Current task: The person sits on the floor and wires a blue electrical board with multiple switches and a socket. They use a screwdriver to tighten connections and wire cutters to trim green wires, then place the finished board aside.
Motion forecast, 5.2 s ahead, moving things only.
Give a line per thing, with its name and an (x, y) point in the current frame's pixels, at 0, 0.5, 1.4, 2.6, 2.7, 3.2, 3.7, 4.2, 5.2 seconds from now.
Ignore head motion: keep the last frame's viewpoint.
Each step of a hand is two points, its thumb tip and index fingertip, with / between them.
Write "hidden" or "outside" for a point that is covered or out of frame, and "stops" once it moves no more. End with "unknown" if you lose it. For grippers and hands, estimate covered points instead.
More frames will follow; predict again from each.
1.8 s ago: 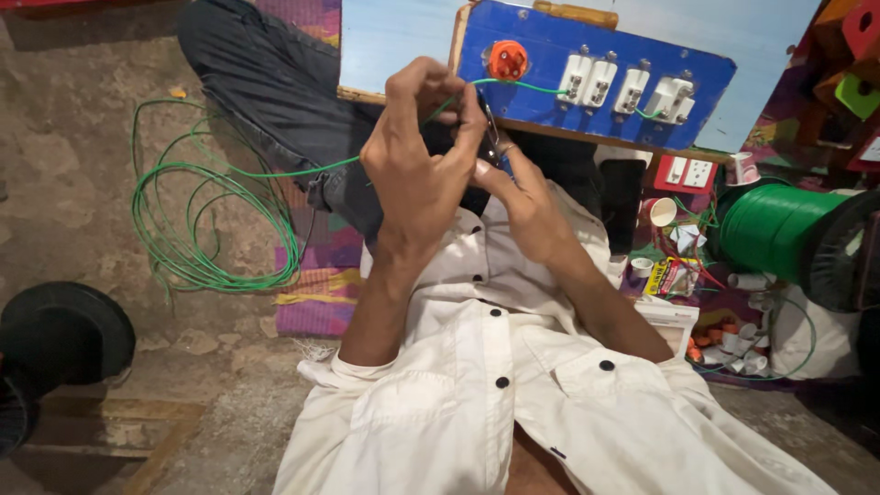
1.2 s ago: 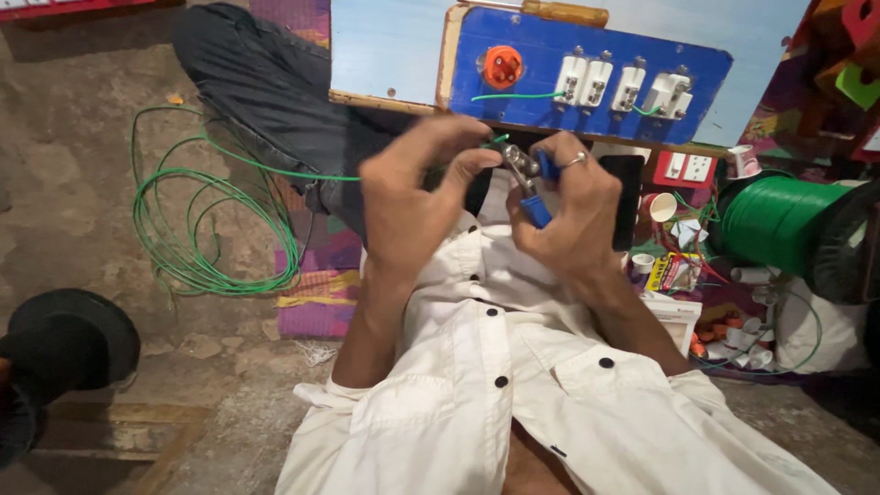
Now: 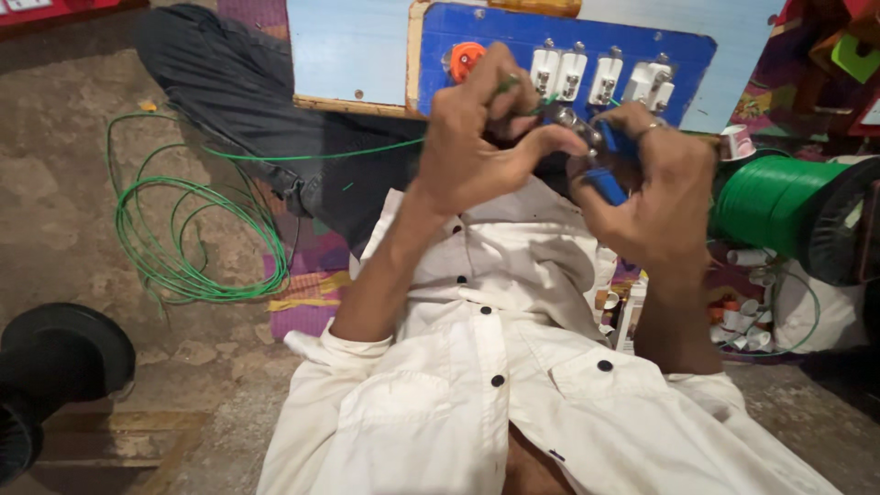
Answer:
blue-handled wire cutters: (594, 151) outside hidden hidden hidden hidden hidden hidden hidden
yellow-handled screwdriver: (520, 4) outside (514, 64) (568, 146) (556, 147) (536, 147) (538, 142) (555, 109) (534, 60)
long coiled green wire: (204, 223) (195, 222) (178, 223) (176, 229) (178, 230) (185, 228) (183, 227) (183, 225) (173, 231)
short green wire piece: (545, 104) (525, 97) (525, 97) (495, 98) (495, 89) (485, 89) hidden hidden (512, 107)
left hand: (588, 134)/(521, 107) (464, 99)/(418, 106) (480, 79)/(442, 88) (469, 82)/(423, 58) (467, 82)/(423, 55) (468, 82)/(424, 56) (469, 82)/(424, 56) (470, 86)/(426, 63) (492, 75)/(425, 98)
right hand: (586, 171)/(606, 141) (581, 25)/(582, 10) (527, 80)/(555, 54) (497, 107)/(517, 91) (502, 104)/(516, 90) (492, 101)/(503, 88) (493, 95)/(501, 79) (489, 84)/(507, 81) (508, 92)/(560, 3)

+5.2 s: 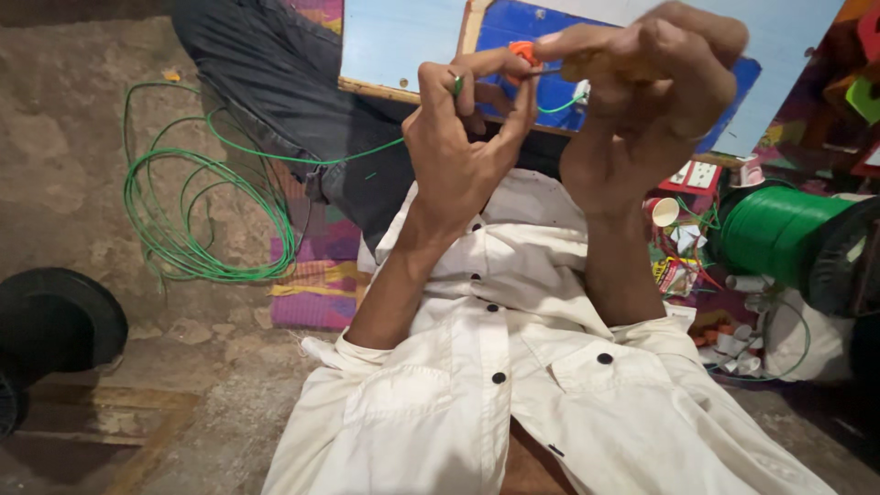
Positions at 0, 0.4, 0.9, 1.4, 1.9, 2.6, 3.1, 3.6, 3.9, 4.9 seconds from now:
yellow-handled screwdriver: (591, 66) (583, 82) (582, 75) (542, 88) (831, 135) (786, 158) (790, 157) (790, 155) (791, 147) (775, 151)
long coiled green wire: (213, 198) (215, 197) (211, 198) (224, 193) (267, 199) (300, 181) (299, 183) (294, 183) (291, 184) (278, 189)
left hand: (535, 79)/(470, 94) (526, 82)/(494, 79) (523, 75)/(492, 76) (523, 88)/(484, 86) (559, 100)/(516, 125) (691, 142)/(697, 117) (653, 163)/(669, 139) (636, 169)/(662, 137) (642, 156)/(664, 128) (650, 150)/(694, 117)
right hand: (559, 94)/(623, 16) (590, 115)/(624, 44) (550, 105)/(565, 66) (531, 108)/(534, 91) (843, 153)/(869, 118) (803, 185)/(831, 159) (825, 200)/(814, 163) (823, 200)/(826, 179) (839, 203)/(839, 176) (812, 178)/(854, 152)

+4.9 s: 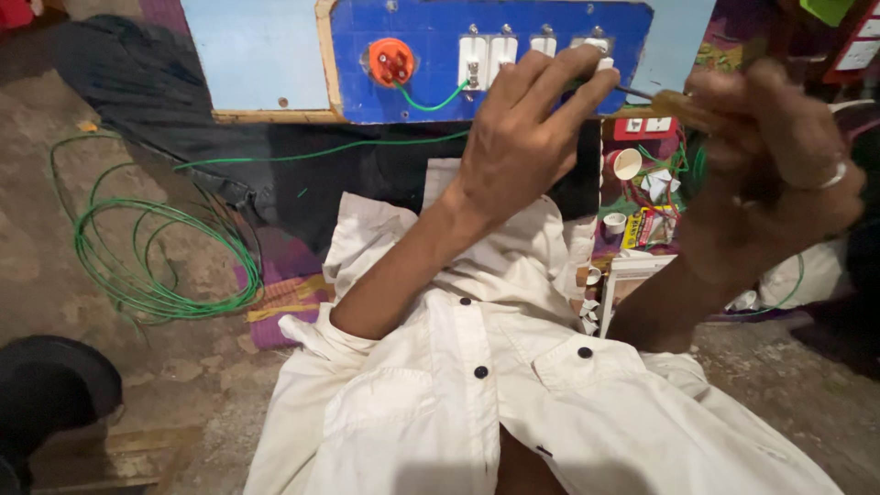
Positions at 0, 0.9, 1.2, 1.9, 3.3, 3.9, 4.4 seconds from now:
blue-handled wire cutters: hidden hidden outside (364, 169) (540, 199) (639, 195) (616, 151)
yellow-handled screwdriver: (677, 106) outside stops
long coiled green wire: (171, 242) (145, 254) (99, 265) (97, 272) (125, 268) (126, 265) (136, 257)
medium green wire piece: hidden hidden hidden hidden (480, 99) (596, 95) (578, 88)
left hand: (573, 114)/(606, 72) (495, 208)/(478, 136) (308, 122)/(293, 100) (365, 88)/(329, 70) (399, 93)/(372, 53) (576, 116)/(495, 82) (562, 109)/(513, 78)

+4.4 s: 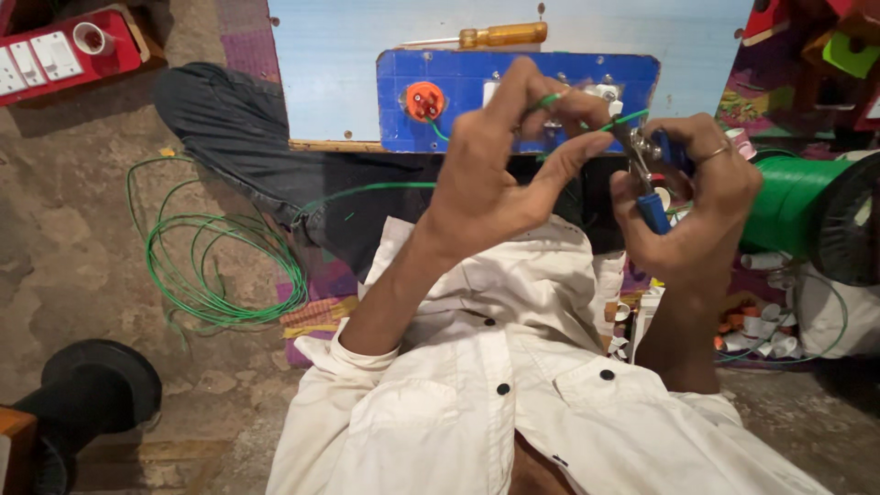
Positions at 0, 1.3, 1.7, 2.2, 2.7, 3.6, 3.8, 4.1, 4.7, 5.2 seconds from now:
blue-handled wire cutters: (649, 172) outside stops
long coiled green wire: (227, 254) (202, 266) (195, 273) (200, 267) (192, 272) (190, 269) (190, 269) (192, 271) (186, 281) (193, 274)
medium green wire piece: (612, 125) (554, 104) (553, 122) (551, 146) (550, 169) hidden hidden hidden hidden (571, 128)
left hand: (598, 142)/(555, 115) (526, 83)/(542, 83) (500, 98)/(513, 82) (521, 115)/(526, 108) (547, 115)/(544, 108) (586, 145)/(584, 133) (591, 151)/(589, 138) (572, 145)/(582, 124) (550, 144)/(569, 127) (546, 163)/(567, 144)
right hand: (618, 169)/(647, 138) (615, 44)/(623, 8) (561, 111)/(557, 102) (542, 122)/(545, 115) (570, 143)/(565, 123) (629, 155)/(614, 139) (622, 157)/(622, 139) (616, 158)/(628, 141) (637, 128)/(629, 167) (597, 151)/(596, 178)

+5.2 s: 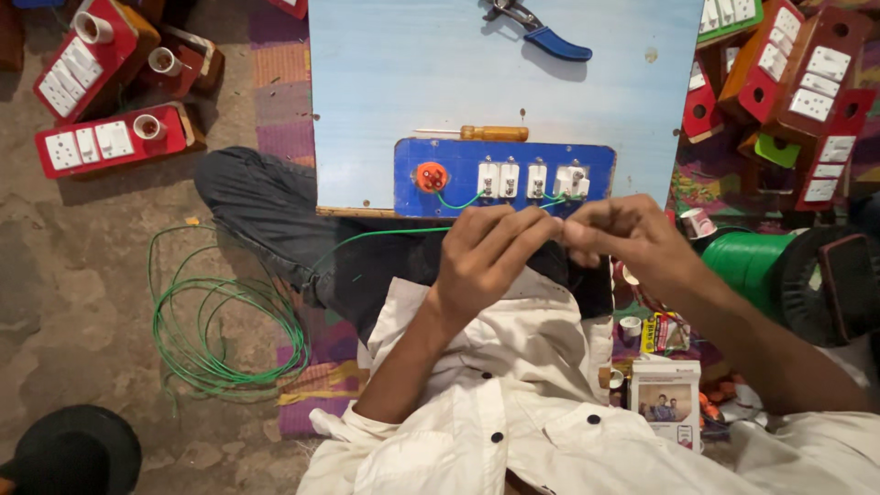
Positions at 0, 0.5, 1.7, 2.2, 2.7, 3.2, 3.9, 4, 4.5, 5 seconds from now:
yellow-handled screwdriver: (483, 133) (470, 132) hidden hidden hidden (564, 154) (533, 221) (524, 218) (499, 210) (485, 200)
medium green wire piece: (553, 203) (512, 232) hidden hidden hidden (507, 218) (485, 189) (482, 191) (458, 189) (460, 191)
left hand: (533, 230)/(549, 213) (469, 186)/(478, 190) (448, 176)/(413, 163) (454, 186)/(421, 172) (452, 183)/(418, 174) (462, 232)/(459, 212) (409, 174)/(394, 149) (424, 182)/(405, 147) (440, 192)/(417, 158) (440, 193)/(423, 159)
right hand: (575, 221)/(576, 244) (478, 148)/(471, 117) (449, 186)/(459, 165) (435, 206)/(414, 193) (433, 219)/(432, 208) (522, 171)/(522, 129) (489, 202)/(497, 189) (484, 199)/(493, 187) (466, 197)/(473, 186) (453, 209)/(461, 150)

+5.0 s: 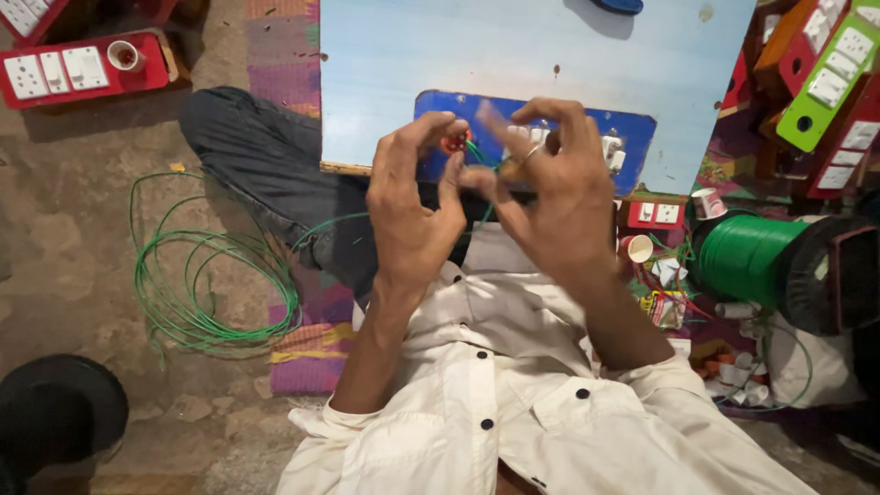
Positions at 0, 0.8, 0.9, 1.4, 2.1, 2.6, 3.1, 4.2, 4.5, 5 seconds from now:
blue-handled wire cutters: (615, 5) (615, 5) (615, 5) (615, 5) (615, 5) (615, 5) (615, 5) (690, 163) (701, 187) (566, 235)
yellow-handled screwdriver: (512, 168) hidden hidden hidden (471, 169) (543, 147) (418, 321) (459, 84) stops
long coiled green wire: (220, 275) (225, 278) (233, 280) (238, 282) (249, 280) (219, 296) (224, 291) (243, 285) (253, 283) (274, 290)
medium green wire piece: (481, 155) (526, 181) (531, 184) (538, 184) (550, 185) stops
left hand: (458, 156)/(444, 115) (457, 144)/(433, 117) (454, 148)/(437, 118) (461, 163)/(457, 119) (456, 159)/(463, 126) (460, 135)/(475, 108) (332, 247)/(380, 233) (541, 178)/(500, 130) (524, 176)/(503, 140) (546, 197)/(540, 183)
right hand: (474, 175)/(491, 108) (499, 162)/(473, 162) (483, 170)/(474, 149) (457, 179)/(447, 145) (466, 175)/(469, 134) (595, 166)/(594, 142) (416, 337)/(411, 310) outside/(659, 4) (688, 193)/(642, 200) (541, 252)/(546, 231)

